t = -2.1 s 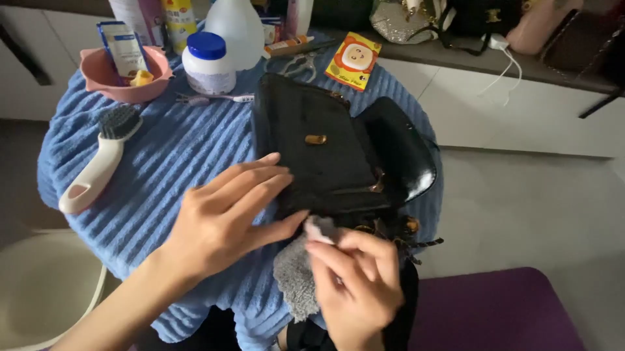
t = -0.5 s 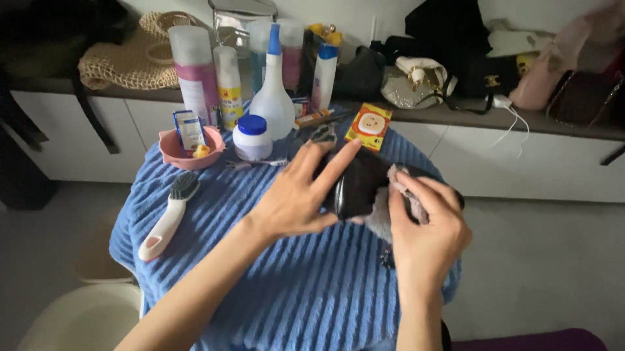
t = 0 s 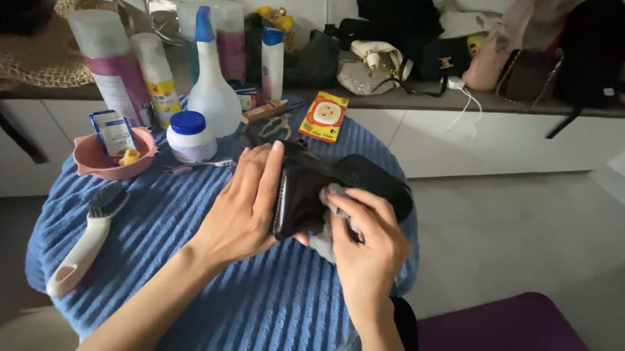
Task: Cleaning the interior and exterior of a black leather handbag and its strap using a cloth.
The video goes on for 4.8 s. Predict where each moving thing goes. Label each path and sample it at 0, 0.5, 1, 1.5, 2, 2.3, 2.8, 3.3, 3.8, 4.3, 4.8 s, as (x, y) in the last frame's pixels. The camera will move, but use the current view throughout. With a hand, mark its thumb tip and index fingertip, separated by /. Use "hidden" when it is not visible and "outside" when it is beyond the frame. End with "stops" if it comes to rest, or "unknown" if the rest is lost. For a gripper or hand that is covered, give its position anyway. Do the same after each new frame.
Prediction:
black leather handbag: (314, 187) (313, 177) (297, 190) (299, 187) (296, 186) (295, 181) (298, 190) (302, 194) (297, 190) (294, 177) (306, 194)
grey and pink cloth: (328, 226) (293, 220) (316, 208) (339, 192) (336, 224) (294, 229) (352, 206) (363, 248) (327, 243) (297, 230) (396, 236)
left hand: (309, 233)/(279, 148) (274, 201)/(262, 149) (305, 237)/(263, 142) (306, 238)/(260, 136) (301, 240)/(255, 128) (291, 226)/(254, 130) (300, 245)/(255, 132) (300, 253)/(260, 135) (296, 253)/(259, 135) (296, 240)/(256, 135) (297, 255)/(263, 141)
right hand: (337, 201)/(330, 196) (290, 197)/(289, 178) (320, 186)/(316, 170) (344, 165)/(339, 151) (344, 220)/(322, 232) (317, 228)/(282, 245) (367, 185)/(348, 192) (373, 231)/(336, 246) (333, 228)/(309, 227) (310, 213)/(287, 195) (417, 216)/(397, 197)

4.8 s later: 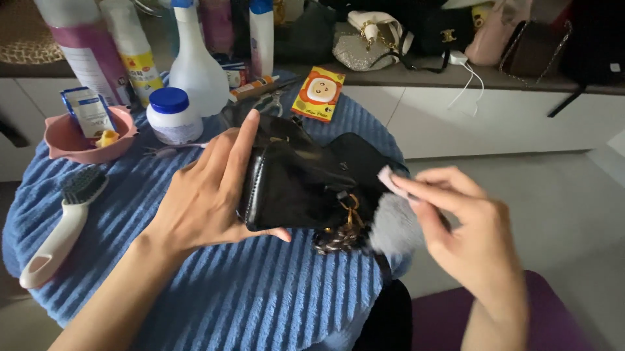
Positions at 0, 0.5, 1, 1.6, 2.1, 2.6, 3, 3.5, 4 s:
black leather handbag: (298, 175) (307, 181) (310, 181) (294, 192) (290, 181) (287, 191) (280, 190) (300, 159) (286, 140)
grey and pink cloth: (394, 219) (340, 249) (330, 268) (401, 244) (348, 291) (384, 243) (357, 220) (423, 131) (404, 111)
left hand: (290, 240)/(249, 116) (291, 252)/(263, 127) (293, 254)/(268, 130) (268, 298)/(248, 217) (298, 231)/(308, 241) (330, 268)/(349, 209) (331, 276)/(329, 205) (276, 260)/(251, 226) (280, 191)/(277, 142)
right hand: (418, 198)/(396, 177) (361, 255)/(343, 219) (354, 257)/(337, 222) (420, 219)/(406, 207) (353, 277)/(334, 261) (398, 204)/(402, 202) (353, 175)/(383, 210) (435, 30)/(438, 11) (423, 42)/(431, 54)

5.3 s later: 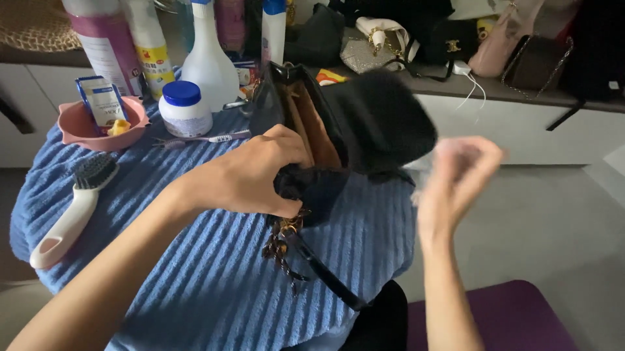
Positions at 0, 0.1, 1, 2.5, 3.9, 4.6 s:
grey and pink cloth: (430, 171) (409, 185) (315, 202) (322, 210) (352, 207) (319, 222)
left hand: (298, 214)/(305, 177) (298, 213)/(305, 180) (287, 220)/(302, 187) (288, 219)/(306, 184) (292, 217)/(301, 184) (291, 219)/(302, 191)
right hand: (451, 145)/(461, 148) (424, 188)/(437, 186) (319, 211)/(312, 214) (339, 190)/(324, 187) (366, 185)/(368, 191) (330, 236)/(319, 231)

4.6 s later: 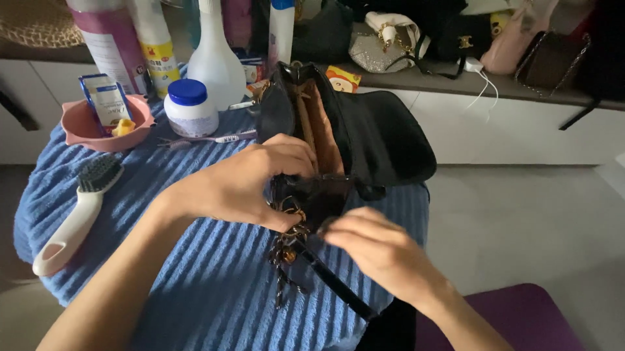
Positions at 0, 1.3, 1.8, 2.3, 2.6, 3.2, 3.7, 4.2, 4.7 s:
grey and pink cloth: (327, 229) (325, 222) (330, 216) (331, 212) (326, 222) (329, 213) (361, 215) (337, 240) (361, 234)
right hand: (339, 244)/(327, 239) (325, 217)/(325, 212) (336, 210)/(328, 203) (333, 209)/(330, 203) (332, 226)/(327, 222) (329, 221)/(324, 212) (358, 197)/(361, 191) (351, 236)/(338, 240) (339, 186)/(348, 178)

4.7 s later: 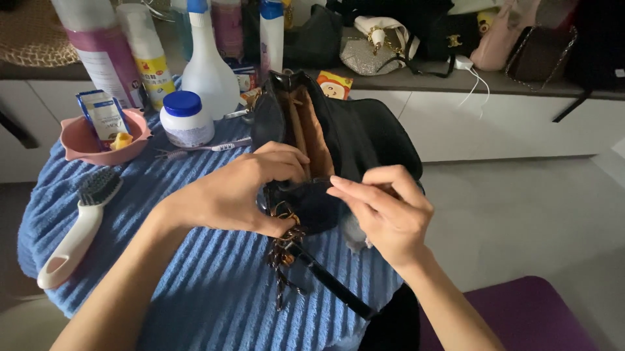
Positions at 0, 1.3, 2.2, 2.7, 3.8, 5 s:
grey and pink cloth: (353, 232) (333, 232) (311, 201) (325, 205) (306, 258) (336, 239)
right hand: (331, 186)/(338, 178) (336, 231)/(329, 227) (309, 208)/(303, 202) (319, 209)/(321, 198) (294, 243)/(297, 244) (355, 238)/(340, 244)

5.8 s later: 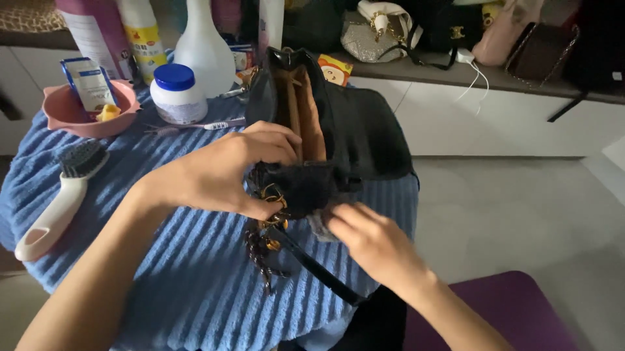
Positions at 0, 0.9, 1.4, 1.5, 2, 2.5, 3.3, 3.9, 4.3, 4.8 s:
black leather handbag: (305, 133) (302, 133) (299, 133) (299, 132) (292, 136) (304, 137) (303, 141) (300, 131) (335, 126) (342, 137)
grey and pink cloth: (322, 222) (313, 204) (310, 240) (332, 258) (310, 220) (373, 213) (295, 212) (374, 232) (436, 203) (427, 142)
left hand: (277, 212)/(298, 180) (274, 214)/(292, 180) (277, 217)/(288, 180) (276, 234)/(285, 187) (249, 139)/(292, 171) (277, 179)/(289, 134) (295, 128)/(306, 125) (258, 81)/(263, 63) (289, 68)/(291, 30) (283, 141)/(282, 108)
right hand: (348, 231)/(328, 223) (319, 196)/(317, 188) (324, 231)/(305, 233) (341, 236)/(313, 241) (316, 220)/(304, 217) (397, 191)/(400, 186) (281, 250)/(257, 245) (330, 178)/(348, 129) (437, 164)/(425, 137) (420, 121)/(405, 92)

